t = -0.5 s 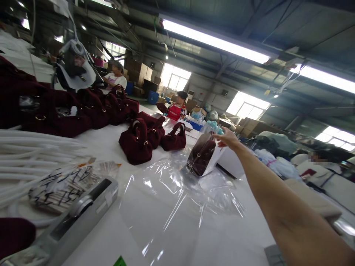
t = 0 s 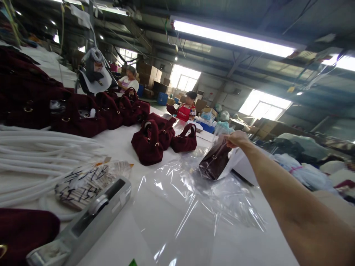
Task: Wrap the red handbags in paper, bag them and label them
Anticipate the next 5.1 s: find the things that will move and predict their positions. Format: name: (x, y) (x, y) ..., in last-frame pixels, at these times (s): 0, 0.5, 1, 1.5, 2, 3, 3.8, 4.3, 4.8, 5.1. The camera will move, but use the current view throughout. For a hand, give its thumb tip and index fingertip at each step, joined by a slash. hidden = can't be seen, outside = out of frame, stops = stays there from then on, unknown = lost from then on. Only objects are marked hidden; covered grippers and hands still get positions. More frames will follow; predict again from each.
red handbag wrapped in paper in a clear bag: (217, 159) (246, 216) hidden hidden hidden hidden hidden hidden hidden hidden

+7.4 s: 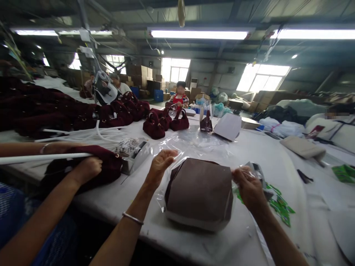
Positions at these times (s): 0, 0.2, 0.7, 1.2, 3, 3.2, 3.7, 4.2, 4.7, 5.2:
left hand: (176, 158)/(176, 156) (171, 153)/(171, 153) (162, 147)/(158, 151) (169, 151)/(167, 155) unknown
right hand: (236, 170)/(235, 173) (237, 169)/(236, 172) (238, 170)/(236, 169) (238, 171)/(236, 168) (226, 223)/(223, 229) (229, 223)/(225, 226) (247, 245)/(233, 219) (235, 191)/(230, 191) (254, 196)/(252, 195) (251, 193)/(250, 195)

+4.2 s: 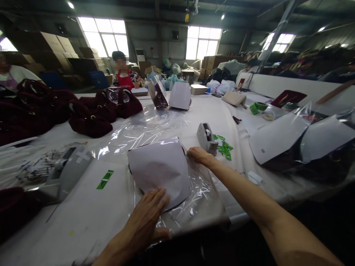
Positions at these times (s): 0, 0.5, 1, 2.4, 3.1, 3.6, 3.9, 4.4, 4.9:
red handbag wrapped in paper in a clear bag: (160, 173) (160, 172) (158, 176) (151, 172) (156, 172) (155, 176) (157, 175) (161, 175) (160, 176)
left hand: (167, 230)/(170, 198) (164, 210)/(167, 211) (166, 212)/(164, 215) (160, 219)/(164, 219) (164, 219)/(173, 208) (156, 196)/(161, 186) (152, 161)/(160, 150) (158, 161)/(161, 150) (159, 167)/(163, 156)
right hand: (193, 155)/(190, 157) (205, 153)/(204, 152) (203, 151)/(203, 153) (154, 161)/(154, 150) (166, 169)/(159, 157) unknown

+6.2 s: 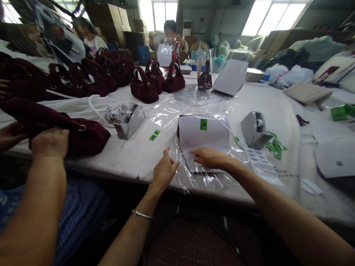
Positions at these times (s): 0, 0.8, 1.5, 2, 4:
left hand: (176, 163)/(169, 149) (172, 168)/(167, 156) (175, 154)/(174, 157) (184, 150)/(181, 154) (196, 160)/(200, 155)
right hand: (195, 159)/(189, 153) (190, 192)/(188, 162) (200, 164)/(201, 172) (199, 162)/(203, 166) (270, 133)/(269, 136)

